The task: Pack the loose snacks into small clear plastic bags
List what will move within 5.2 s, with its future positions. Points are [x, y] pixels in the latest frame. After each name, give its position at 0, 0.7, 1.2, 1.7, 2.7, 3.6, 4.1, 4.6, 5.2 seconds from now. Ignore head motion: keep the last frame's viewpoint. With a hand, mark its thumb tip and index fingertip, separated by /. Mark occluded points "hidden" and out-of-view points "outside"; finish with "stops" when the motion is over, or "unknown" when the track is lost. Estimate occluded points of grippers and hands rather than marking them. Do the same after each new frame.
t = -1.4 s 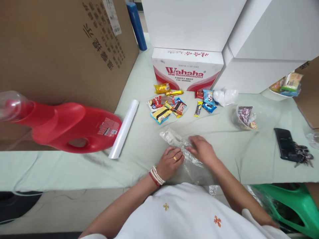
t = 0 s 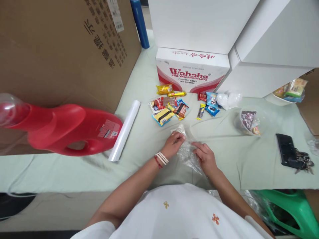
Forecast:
clear plastic bag: [189, 153] [198, 149] [185, 142] [189, 143] [194, 146] [184, 153] [188, 153] stops
dark blue snack packet: [212, 110] [212, 110] [212, 110] [212, 110] [212, 110] [212, 110] [213, 112] [218, 105] [224, 96]
left hand: [184, 137]/[185, 140] [185, 141]/[182, 141] [158, 134]/[156, 137] [171, 147]/[175, 139] [173, 146]/[173, 138] [175, 150]/[175, 138] unknown
right hand: [199, 151]/[193, 156] [196, 137]/[195, 139] [210, 138]/[210, 141] [201, 136]/[200, 135] [183, 170]/[176, 168] [192, 155]/[185, 151] [211, 116]/[214, 113] unknown

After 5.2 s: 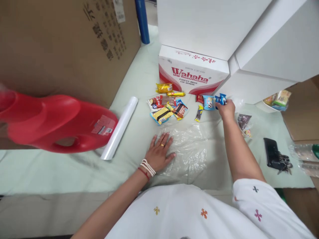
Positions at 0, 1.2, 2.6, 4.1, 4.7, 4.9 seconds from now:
clear plastic bag: [183, 153] [182, 148] [172, 145] [189, 149] [269, 128] [254, 127]
dark blue snack packet: [222, 100] [180, 147] [175, 145] [189, 148] [268, 128] [254, 127]
left hand: [174, 153]/[173, 138] [157, 170]/[167, 156] [163, 140]/[163, 138] [185, 153]/[187, 145] [171, 162]/[178, 153] [168, 164]/[176, 156]
right hand: [215, 103]/[222, 104] [200, 159]/[200, 161] [185, 152]/[173, 151] [194, 145]/[188, 147] [274, 121]/[272, 121] [254, 118]/[250, 117]

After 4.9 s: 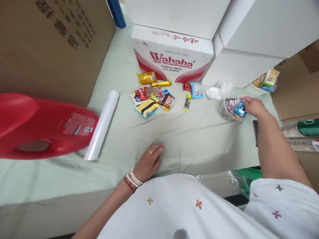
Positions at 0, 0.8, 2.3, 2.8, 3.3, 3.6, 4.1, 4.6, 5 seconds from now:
clear plastic bag: [213, 94] [210, 93] [165, 134] [168, 134] [153, 135] [148, 132] [165, 139] [168, 139] [163, 137]
left hand: [159, 157]/[166, 148] [156, 158]/[162, 154] [165, 132]/[164, 132] [162, 138]/[160, 141] [128, 132]/[124, 135] [174, 151]/[171, 154] [163, 152]/[169, 144] [173, 144]/[174, 146] [173, 141]/[175, 142]
right hand: [243, 102]/[239, 102] [212, 96]/[211, 94] [168, 145]/[170, 146] [175, 137]/[176, 140] [180, 143]/[182, 145] [173, 150]/[173, 151] [184, 148]/[185, 150] [195, 138]/[192, 139] [175, 139]/[176, 139]

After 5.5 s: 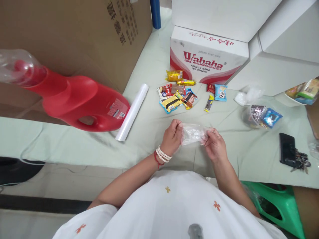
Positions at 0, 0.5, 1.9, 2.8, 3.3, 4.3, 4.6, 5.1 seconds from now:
clear plastic bag: [193, 134] [184, 142] [187, 138] [198, 140] [198, 140] [193, 132] [195, 133] [196, 133]
light blue snack packet: [220, 93] [220, 93] [220, 93] [220, 93] [229, 105] [190, 134] stops
left hand: [183, 123]/[181, 129] [175, 126]/[171, 125] [168, 125]/[165, 127] [181, 148]/[184, 136] [182, 154]/[185, 140] [175, 134]/[171, 139] [177, 128]/[173, 124] [176, 124]/[176, 121]
right hand: [207, 131]/[209, 132] [201, 129]/[203, 132] [208, 133]/[209, 133] [223, 101]/[229, 102] [223, 112]/[229, 103] [208, 137]/[207, 141] [199, 124]/[194, 115] [195, 122]/[187, 118]

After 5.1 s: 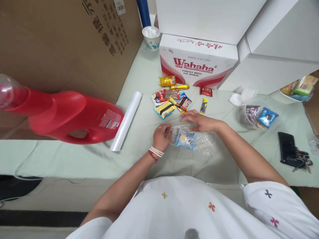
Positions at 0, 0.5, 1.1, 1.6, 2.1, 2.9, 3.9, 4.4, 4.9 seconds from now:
clear plastic bag: [192, 138] [190, 136] [184, 134] [188, 140] [205, 142] [257, 110] [262, 110] stops
light blue snack packet: [185, 139] [185, 137] [183, 138] [189, 142] [205, 142] [257, 110] [262, 110] stops
clear plastic bag: hidden hidden hidden hidden [236, 99] [236, 99] [208, 110] [191, 126] [194, 132]
left hand: [171, 130]/[171, 127] [175, 131]/[171, 125] [181, 133]/[184, 138] [186, 137]/[181, 131] [193, 159]/[198, 148] [161, 152]/[161, 148] [175, 142]/[174, 141] [185, 134]/[184, 134] [181, 139]/[178, 141]
right hand: [190, 127]/[182, 123] [185, 118]/[185, 121] [186, 145]/[179, 141] [198, 141]/[196, 141] [214, 137]/[212, 133] [266, 104]/[270, 104] [213, 111]/[213, 114] [199, 134]/[195, 135] [204, 136]/[202, 135]

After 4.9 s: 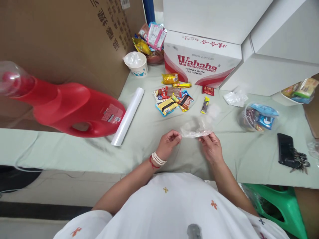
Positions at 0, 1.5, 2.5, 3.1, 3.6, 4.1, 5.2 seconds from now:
clear plastic bag: [195, 129] [190, 136] [189, 133] [188, 138] [188, 143] [190, 140] [186, 140]
left hand: [182, 136]/[179, 138] [184, 134]/[183, 138] [178, 130]/[176, 135] [187, 142]/[187, 143] [186, 136]/[182, 133] [184, 132]/[183, 137] [174, 142]/[173, 128]
right hand: [204, 133]/[202, 133] [204, 131]/[202, 132] [189, 140]/[189, 139] [198, 136]/[196, 133] [192, 135]/[191, 135] [198, 138]/[198, 136] [201, 125]/[202, 125]

